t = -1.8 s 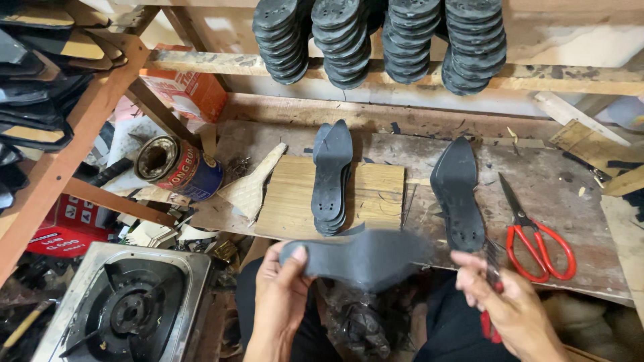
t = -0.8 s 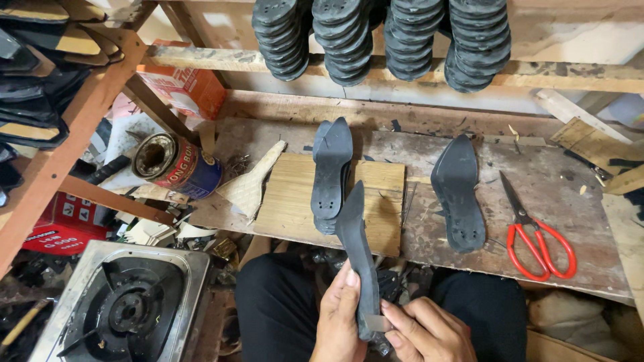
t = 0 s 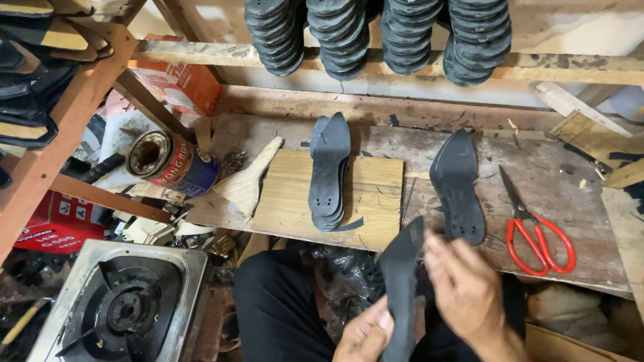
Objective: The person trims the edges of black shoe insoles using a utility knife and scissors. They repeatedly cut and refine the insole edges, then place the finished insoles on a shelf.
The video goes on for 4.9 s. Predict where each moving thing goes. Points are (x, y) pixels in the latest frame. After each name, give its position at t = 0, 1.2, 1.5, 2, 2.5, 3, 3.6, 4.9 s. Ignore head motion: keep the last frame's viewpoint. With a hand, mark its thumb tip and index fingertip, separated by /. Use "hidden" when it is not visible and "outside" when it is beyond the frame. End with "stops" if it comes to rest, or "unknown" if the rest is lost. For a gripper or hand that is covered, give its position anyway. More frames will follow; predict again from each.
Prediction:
black shoe insole: (401, 290) (386, 287) (397, 295) (387, 283) (374, 275) (372, 277) (347, 316) (327, 164)
red utility knife: (431, 247) (403, 291) (420, 252) (437, 297) (427, 282) (435, 220) (413, 202) (412, 206)
left hand: (384, 316)/(396, 290) (370, 309)/(385, 287) (382, 327)/(399, 302) (373, 306)/(386, 281) (364, 299)/(373, 273) (333, 303)/(311, 263) (342, 291)/(330, 259) (320, 225)/(326, 197)
right hand: (429, 256)/(429, 234) (401, 302)/(399, 278) (424, 262)/(425, 243) (411, 293)/(415, 299) (402, 274)/(409, 281) (425, 220)/(436, 180) (413, 216)/(417, 183) (414, 215)/(415, 185)

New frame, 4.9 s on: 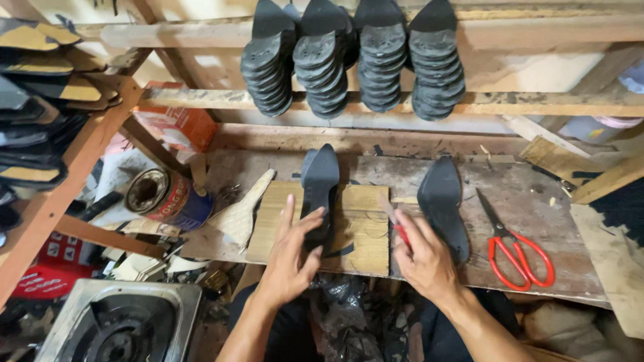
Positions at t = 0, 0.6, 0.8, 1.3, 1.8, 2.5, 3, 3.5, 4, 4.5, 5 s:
black shoe insole: (443, 206) (440, 202) (387, 245) (348, 333) (355, 322) (379, 339) (352, 322) (363, 306) (350, 291) (375, 311) (384, 320)
red utility knife: (401, 230) (464, 231) (443, 282) (416, 309) (379, 352) (392, 287) (439, 344) (413, 349) (380, 356) (394, 314) (448, 306)
left hand: (313, 252)/(317, 225) (343, 306)/(347, 289) (356, 309)/(363, 291) (341, 305)/(362, 298) (350, 291)/(352, 268) (375, 316)/(375, 287) (310, 289)/(303, 277) (360, 323)/(355, 293) (342, 297)/(349, 270) (365, 321)/(377, 294) (372, 334)/(383, 305)
right hand: (403, 239)/(401, 210) (442, 237)/(461, 224) (418, 291)/(426, 260) (406, 326)/(409, 280) (384, 360)/(377, 335) (407, 304)/(404, 280) (414, 355)/(406, 317) (430, 286)/(422, 262) (391, 357)/(383, 331) (399, 329)/(395, 302) (451, 275)/(434, 256)

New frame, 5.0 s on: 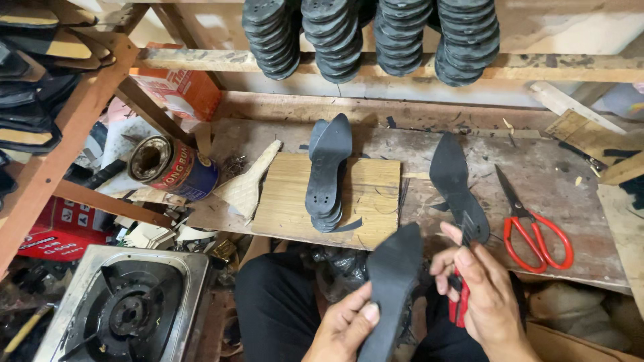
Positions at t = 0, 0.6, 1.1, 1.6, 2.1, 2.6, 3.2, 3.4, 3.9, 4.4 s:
black shoe insole: (390, 297) (328, 298) (357, 331) (352, 309) (356, 302) (351, 282) (360, 289) (361, 289) (358, 292) (330, 310)
red utility knife: (460, 287) (443, 224) (427, 222) stops
red-handled scissors: (525, 219) (525, 219) (525, 219) (522, 217) (463, 286) (430, 308) (442, 316) (442, 316) (445, 324) (447, 329)
left hand: (377, 309)/(389, 281) (299, 285)/(288, 260) (352, 318)/(355, 302) (351, 285)/(357, 272) (350, 282)/(348, 256) (357, 296)/(341, 234) (363, 305)/(355, 240) (363, 305)/(355, 241) (362, 309)/(355, 243) (357, 321)/(362, 254)
right hand: (462, 254)/(445, 234) (428, 230)/(447, 190) (466, 227)/(473, 205) (516, 238)/(537, 215) (452, 292)/(456, 272) (438, 337)/(448, 296) (454, 349)/(462, 302) (456, 351)/(464, 303) (460, 355)/(467, 314) (470, 361)/(471, 320)

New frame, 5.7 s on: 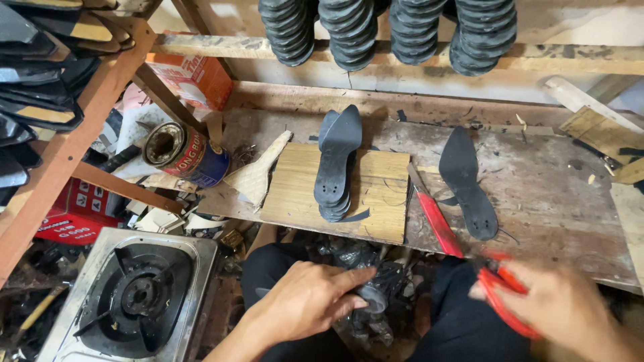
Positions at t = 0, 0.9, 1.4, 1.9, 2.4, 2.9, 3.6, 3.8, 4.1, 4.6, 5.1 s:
black shoe insole: (337, 296) (337, 153) (338, 148) (337, 153) stops
black shoe insole: (466, 184) (466, 184) (466, 184) (466, 184) (466, 184) (465, 175) (429, 304) (382, 280) (361, 287) (371, 291) (405, 311)
red utility knife: (434, 213) (434, 213) (434, 213) (434, 213) (426, 205) (480, 198) (496, 279) (472, 275) (414, 286) (390, 325) (419, 260)
red-handled scissors: (493, 282) (514, 201) (503, 202) (511, 197) (522, 197) stops
left hand: (360, 308)/(370, 266) (309, 192)/(316, 174) (352, 189)/(340, 160) (355, 247)/(348, 220) (347, 292)/(345, 276) (349, 299)/(348, 285) (416, 305)/(428, 262) (380, 271)/(381, 248) (352, 260)/(356, 240) (361, 261)/(363, 236) (389, 294)/(394, 263)
right hand: (493, 299)/(494, 283) (506, 212)/(517, 213) (499, 216)/(513, 211) (502, 209)/(529, 210) (415, 216)/(432, 195) (453, 208)/(482, 184) (464, 294)/(448, 268) (456, 285)/(459, 249) (424, 302)/(418, 273) (401, 331)/(394, 312) (429, 277)/(425, 255)

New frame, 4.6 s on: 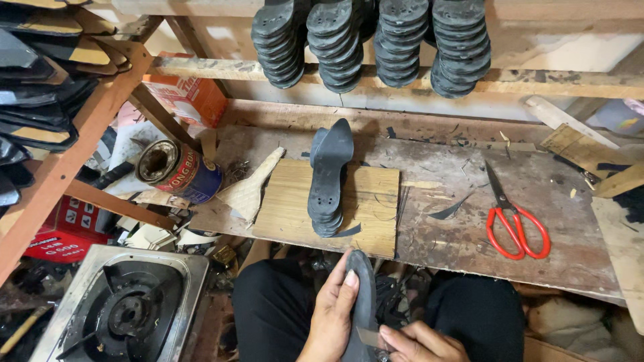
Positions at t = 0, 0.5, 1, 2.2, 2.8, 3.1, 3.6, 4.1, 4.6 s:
black shoe insole: (362, 307) (396, 327) (364, 309) (370, 270) (395, 295) (376, 274) (392, 291) (394, 291) (364, 270)
red utility knife: (382, 342) (410, 275) (451, 340) (390, 333) (436, 274) (393, 328) (415, 290) (447, 294) (436, 215)
left hand: (353, 276)/(356, 251) (382, 309)/(386, 278) (329, 274)/(322, 262) (361, 272)/(371, 252) (379, 299)/(392, 276) (364, 278)/(377, 256) (381, 301)/(395, 279) (385, 304)/(392, 274) (336, 284)/(326, 247)
right hand: (395, 347)/(387, 328) (421, 292)/(417, 269) (432, 348)/(426, 326) (399, 341)/(394, 315) (437, 286)/(434, 263) (403, 332)/(398, 309) (416, 306)/(413, 280) (427, 294)/(425, 264) (430, 223)/(435, 194)

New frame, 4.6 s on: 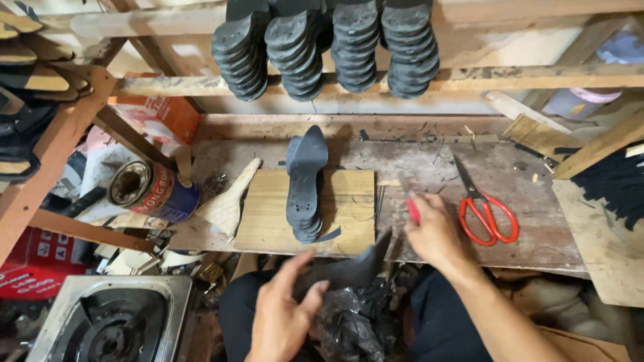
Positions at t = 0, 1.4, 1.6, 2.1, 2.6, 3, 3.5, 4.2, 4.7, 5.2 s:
black shoe insole: (344, 271) (347, 268) (349, 273) (347, 285) (333, 299) (317, 310) (313, 313) (323, 309) (350, 318) (353, 320)
red utility knife: (414, 211) (424, 220) stops
red-handled scissors: (478, 201) (421, 285) (426, 290) (435, 301) (441, 313) (442, 317) (442, 321) (439, 314) (397, 322) (401, 318)
left hand: (322, 289)/(309, 253) (363, 274)/(329, 212) (364, 281)/(333, 217) (365, 298)/(345, 228) (366, 308)/(357, 234) (360, 318)/(360, 246) (358, 325)/(364, 251) (360, 319)/(357, 249) (329, 280)/(329, 264) (338, 289)/(335, 269)
right hand: (409, 220)/(411, 191) (425, 320)/(435, 274) (435, 325)/(440, 288) (453, 333)/(451, 288) (462, 342)/(463, 301) (466, 346)/(467, 306) (471, 349)/(466, 307) (460, 350)/(458, 311) (401, 349)/(412, 311) (408, 348)/(422, 308)

